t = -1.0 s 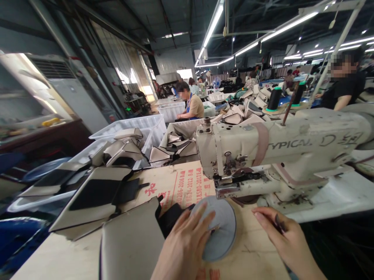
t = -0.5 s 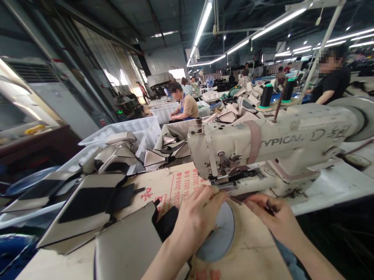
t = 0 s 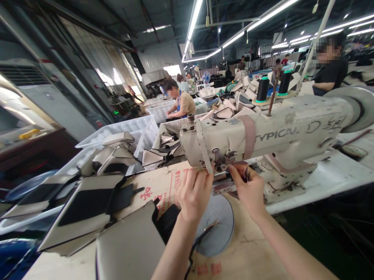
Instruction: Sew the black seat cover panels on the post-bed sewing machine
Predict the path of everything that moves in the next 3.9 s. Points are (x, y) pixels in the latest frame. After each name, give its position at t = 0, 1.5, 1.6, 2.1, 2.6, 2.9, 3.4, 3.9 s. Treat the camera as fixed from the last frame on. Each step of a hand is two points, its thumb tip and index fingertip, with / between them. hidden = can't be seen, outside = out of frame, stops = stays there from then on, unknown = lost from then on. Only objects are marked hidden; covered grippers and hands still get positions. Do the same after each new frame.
pink-handled thread snips: (247, 176) (223, 208) (223, 208) (233, 206) (240, 207) (239, 214) (244, 205) (262, 205)
thin black sewing thread: (221, 169) (216, 187) (211, 190) (212, 196) (212, 194) (210, 198) hidden hidden
left hand: (209, 173)/(207, 179) (216, 184)/(219, 185) (213, 181)/(216, 184) (209, 182)/(212, 182) (206, 182)/(209, 178) (209, 191)/(208, 182) (196, 207)/(199, 207) (218, 225)/(221, 230)
right hand: (233, 169)/(231, 172) (209, 198)/(214, 207) (210, 198)/(214, 206) (214, 202)/(215, 210) (220, 203)/(218, 204) (216, 210)/(214, 206) (230, 210)/(226, 192) (241, 214)/(236, 195)

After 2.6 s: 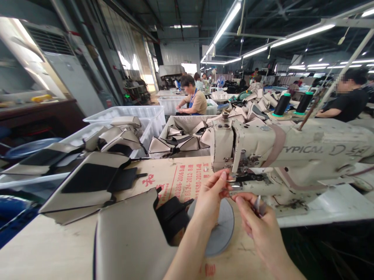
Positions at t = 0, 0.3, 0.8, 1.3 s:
pink-handled thread snips: (258, 206) (260, 212) (267, 205) (290, 206)
left hand: (228, 176)/(229, 174) (230, 185)/(228, 177) (224, 195)/(226, 196) (249, 215)/(251, 220)
right hand: (239, 199)/(233, 200) (238, 203)/(232, 201) (253, 206)/(247, 190) (269, 209)/(262, 192)

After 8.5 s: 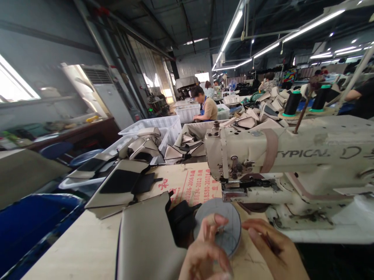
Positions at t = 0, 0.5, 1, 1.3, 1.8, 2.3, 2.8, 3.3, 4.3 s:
pink-handled thread snips: (271, 243) (248, 210) (236, 202) (235, 199) (234, 205) (243, 213) (261, 152) (269, 163) (237, 221)
thin black sewing thread: hidden hidden (219, 220) (221, 212) (217, 186) (225, 187) (235, 165) (235, 169) (228, 198)
left hand: (226, 275)/(230, 273) (223, 274)/outside (219, 251)/(218, 261) (223, 244)/(224, 253) (223, 188)/(230, 187) (228, 179)/(227, 174) (232, 185)/(233, 177) (232, 186)/(232, 177) (231, 187)/(234, 190)
right hand: (250, 235)/(242, 234) (235, 197)/(233, 195) (225, 195)/(223, 193) (224, 190)/(220, 185) (221, 193)/(215, 187) (229, 202)/(221, 197) (240, 152)/(236, 155) (243, 158)/(239, 162) (241, 223)/(231, 222)

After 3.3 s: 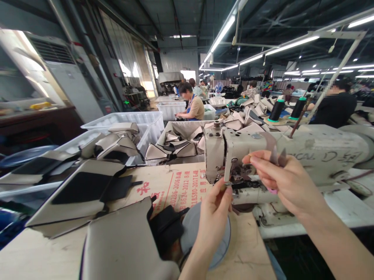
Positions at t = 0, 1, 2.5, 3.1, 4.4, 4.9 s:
pink-handled thread snips: (276, 165) (238, 227) (288, 230) (306, 203) (294, 211) (281, 204)
thin black sewing thread: (237, 172) (228, 202) (258, 198) (262, 187) (265, 194) (257, 195)
left hand: (232, 190)/(229, 180) (231, 191)/(233, 194) (255, 183)/(252, 184) (249, 190)/(244, 190) (265, 189)/(261, 191) (257, 198)/(252, 200)
right hand: (250, 160)/(244, 164) (242, 229)/(232, 228) (270, 218)/(263, 226) (289, 191)/(279, 192) (278, 204)/(273, 208) (266, 198)/(260, 197)

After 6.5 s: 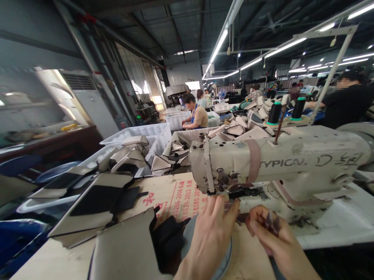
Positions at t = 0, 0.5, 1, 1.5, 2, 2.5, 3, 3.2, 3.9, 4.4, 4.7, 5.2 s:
pink-handled thread snips: (272, 224) (270, 241) (268, 258) (258, 200) (250, 191) (241, 183) (238, 183) (238, 183) (261, 205) (248, 204) (252, 195) (258, 191)
thin black sewing thread: hidden hidden hidden (238, 204) (232, 195) (221, 184) (222, 186) (225, 186) (239, 203) (226, 191) (229, 184) (235, 181)
left hand: (233, 218)/(241, 206) (192, 250)/(200, 242) unknown

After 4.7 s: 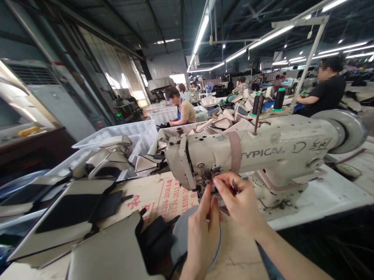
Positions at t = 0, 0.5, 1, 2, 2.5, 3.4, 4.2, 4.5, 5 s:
pink-handled thread snips: (234, 191) (241, 186) (252, 199) hidden hidden (232, 193) (270, 130) (287, 102) (321, 116)
thin black sewing thread: (212, 182) (219, 178) (231, 186) (219, 188) (221, 195) (220, 200) (217, 190) (238, 157) hidden
left hand: (215, 203)/(209, 185) (217, 204)/(210, 185) (223, 193)/(221, 183) (220, 212)/(220, 214) (220, 218)/(221, 222) (220, 221)/(222, 224) (210, 224)/(217, 216) (210, 226)/(216, 219) (204, 235)/(215, 239)
right hand: (220, 183)/(218, 187) (228, 177)/(231, 184) (241, 188)/(241, 195) (239, 184)/(225, 175) (233, 180)/(226, 180) (227, 186)/(225, 187) (229, 167)/(226, 164) (259, 98)/(259, 111) (331, 76)/(315, 82)

